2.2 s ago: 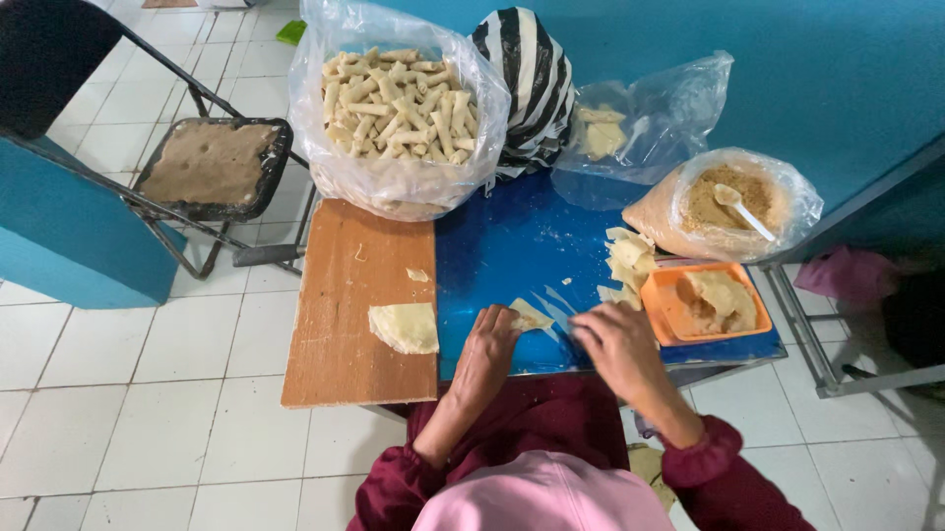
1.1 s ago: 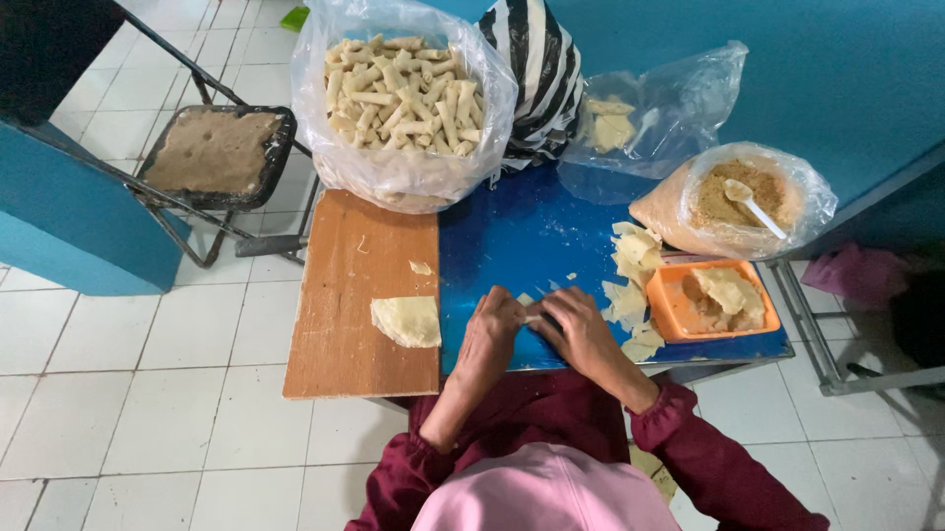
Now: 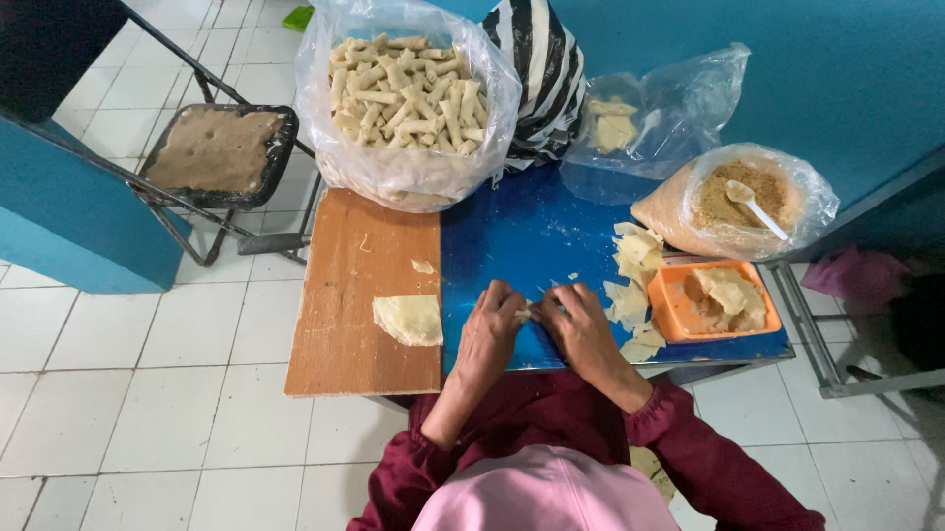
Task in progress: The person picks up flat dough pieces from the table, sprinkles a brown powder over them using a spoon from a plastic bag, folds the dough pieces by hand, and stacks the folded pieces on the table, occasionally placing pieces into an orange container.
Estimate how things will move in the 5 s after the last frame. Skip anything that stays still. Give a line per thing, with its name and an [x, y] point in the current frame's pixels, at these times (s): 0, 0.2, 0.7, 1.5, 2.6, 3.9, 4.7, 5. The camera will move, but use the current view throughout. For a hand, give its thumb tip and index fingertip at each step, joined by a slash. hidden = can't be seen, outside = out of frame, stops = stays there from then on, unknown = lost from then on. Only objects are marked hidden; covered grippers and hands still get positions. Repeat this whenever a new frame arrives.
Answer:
small rolled dough piece: [527, 311] [528, 305] [519, 298] [527, 267] hidden hidden hidden hidden
stack of flat dough wrappers: [409, 319] [409, 319] [409, 319] [417, 318] [508, 293] [512, 307] [507, 294] [510, 299]
thin dough sheet: hidden hidden hidden hidden hidden [546, 289] [534, 252] [534, 252]
left hand: [518, 318]/[519, 308] [512, 307]/[517, 301] [416, 311]/[404, 282] [408, 314]/[394, 302] [522, 305]/[506, 286] [510, 294]/[516, 285] [497, 291]/[510, 280] [495, 291]/[513, 283]
right hand: [541, 316]/[538, 303] [551, 320]/[535, 302] [533, 308]/[521, 290] [529, 267]/[525, 263] [532, 298]/[532, 291] [563, 269]/[554, 265] [525, 305]/[530, 281] [531, 288]/[533, 281]

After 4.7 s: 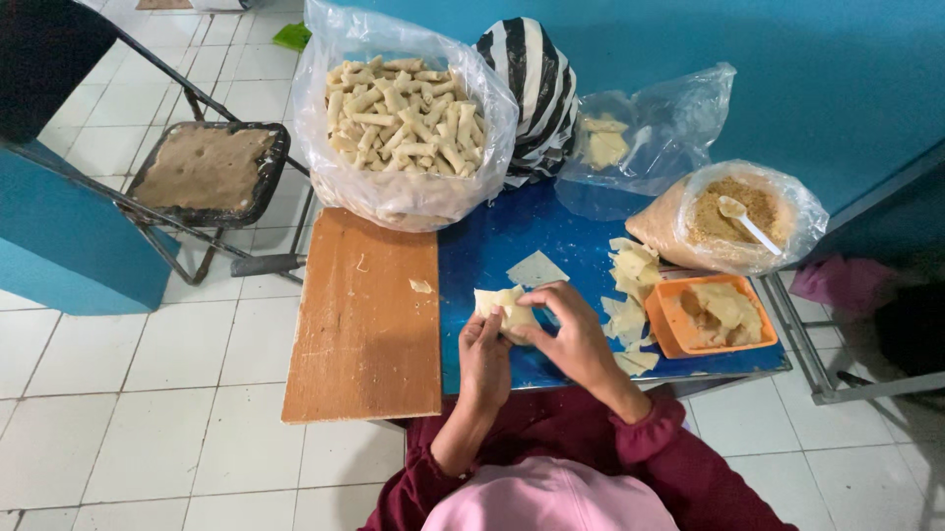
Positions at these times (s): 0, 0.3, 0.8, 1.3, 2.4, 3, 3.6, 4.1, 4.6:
thin dough sheet: hidden [524, 295] [536, 267] [537, 275] [537, 275] [537, 275] hidden hidden hidden
thin dough sheet: hidden hidden hidden hidden hidden hidden [526, 302] [545, 284] [543, 287]
left hand: [494, 307]/[507, 296] [492, 308]/[510, 299] [482, 313]/[497, 303] [477, 312]/[495, 301] [482, 321]/[491, 300] [503, 320]/[506, 316] [512, 326]/[513, 327] [491, 321]/[492, 323] [486, 319]/[501, 320]
right hand: [522, 321]/[528, 297] [528, 304]/[530, 297] [542, 281]/[535, 271] [543, 298]/[528, 282] [538, 284]/[538, 277] [520, 329]/[521, 304] [529, 314]/[527, 309] [557, 274]/[557, 267] [542, 312]/[535, 294]

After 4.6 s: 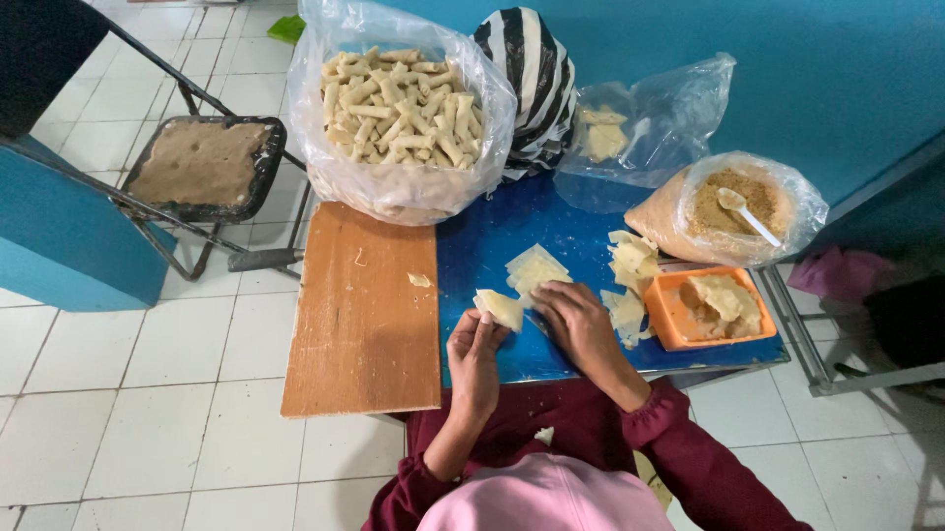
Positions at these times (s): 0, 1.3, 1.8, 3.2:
stack of flat dough wrappers: [499, 308] [502, 321] [534, 317] [536, 313]
left hand: [485, 313]/[500, 314] [500, 327]/[476, 312] [526, 319]/[508, 292] [674, 355]/[659, 280]
right hand: [540, 305]/[534, 287] [544, 320]/[537, 302] [546, 311]/[557, 303] [720, 341]/[698, 320]

